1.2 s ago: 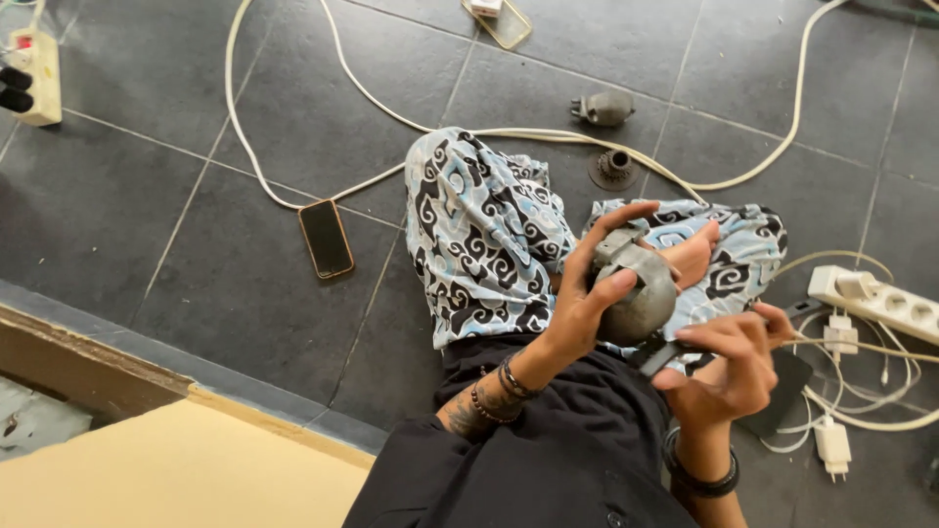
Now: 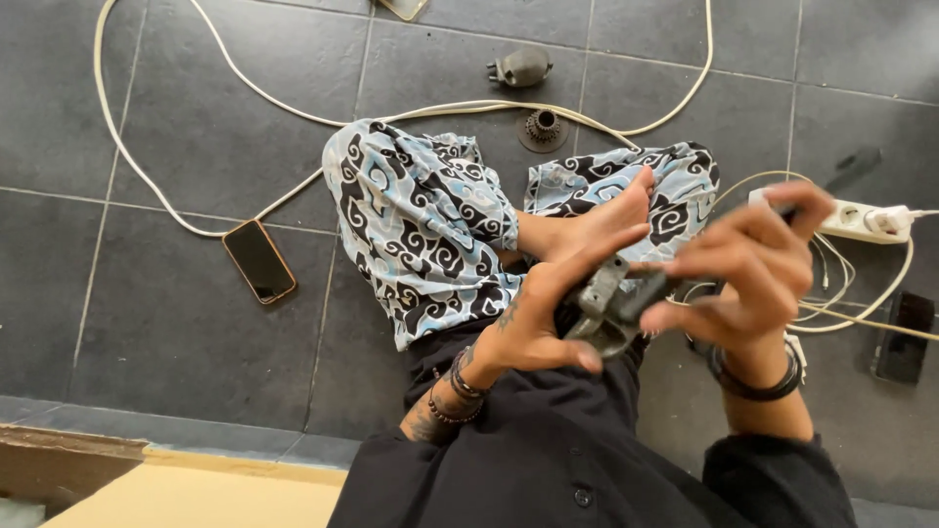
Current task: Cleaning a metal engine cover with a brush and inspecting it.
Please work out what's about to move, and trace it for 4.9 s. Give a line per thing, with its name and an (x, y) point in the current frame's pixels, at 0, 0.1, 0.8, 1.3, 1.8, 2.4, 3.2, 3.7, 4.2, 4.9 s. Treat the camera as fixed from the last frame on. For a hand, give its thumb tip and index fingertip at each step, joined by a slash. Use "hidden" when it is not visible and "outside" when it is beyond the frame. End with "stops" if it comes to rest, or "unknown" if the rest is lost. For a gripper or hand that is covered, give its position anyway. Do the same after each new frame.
gray metal engine cover: (603, 309) (607, 316) (581, 267) (614, 281) (627, 290) (653, 284) (612, 266) (618, 269) (597, 253) (592, 254)
black cleaning brush: (741, 238) (735, 248) (713, 304) (677, 306) (703, 312) (738, 304) (667, 312) (673, 291) (640, 321) (667, 277)
left hand: (594, 373)/(648, 224) (617, 409)/(655, 247) (599, 280)/(588, 165) (595, 273)/(593, 180) (630, 372)/(622, 202) (648, 385)/(639, 197) (620, 278)/(609, 211) (625, 281)/(625, 219) (609, 261)/(600, 200) (600, 256)/(608, 205)
right hand: (644, 329)/(669, 266) (634, 374)/(654, 298) (727, 395)/(666, 255) (578, 339)/(624, 229) (668, 314)/(652, 240) (707, 288)/(678, 238) (655, 315)/(689, 270) (667, 298)/(692, 254) (627, 326)/(644, 287) (657, 276)/(657, 229)

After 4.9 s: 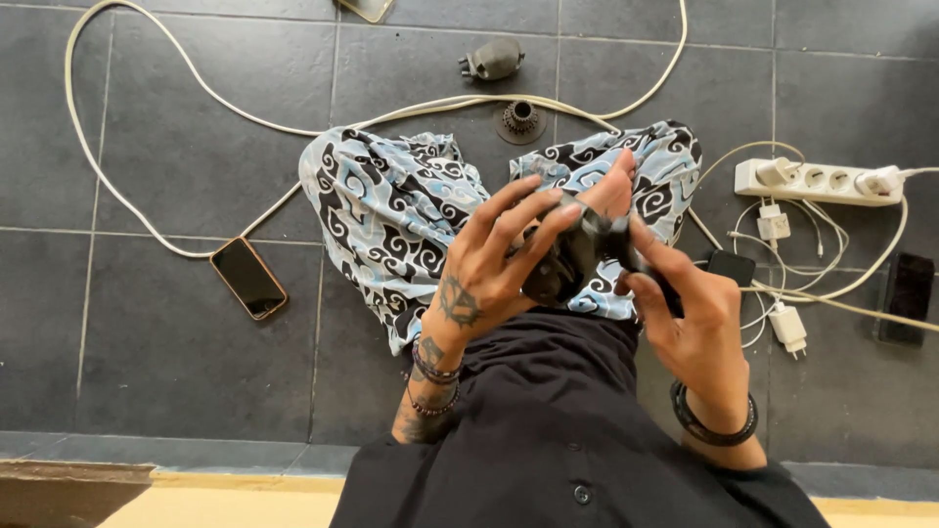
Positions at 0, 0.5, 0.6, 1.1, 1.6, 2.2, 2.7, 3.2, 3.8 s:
gray metal engine cover: (565, 255) (557, 248) (562, 250) (562, 248) (544, 257) (536, 269) (522, 239) (534, 260) (530, 263)
black cleaning brush: (646, 271) (624, 307) (641, 283) (645, 267) (621, 300) (630, 293) (605, 291) (641, 247) (633, 308)
left hand: (574, 256)/(575, 205) (572, 248)/(551, 186) (582, 253)/(558, 185) (589, 271)/(540, 180) (578, 317)/(510, 172) (558, 362)/(517, 180) (557, 310)/(482, 165) (547, 349)/(512, 178) (534, 345)/(507, 186)
right hand: (636, 271)/(632, 223) (618, 309)/(610, 282) (632, 281)/(629, 246) (634, 265)/(627, 244) (611, 305)/(605, 283) (611, 292)/(622, 261) (601, 297)/(613, 263) (634, 253)/(647, 220) (615, 308)/(622, 293)

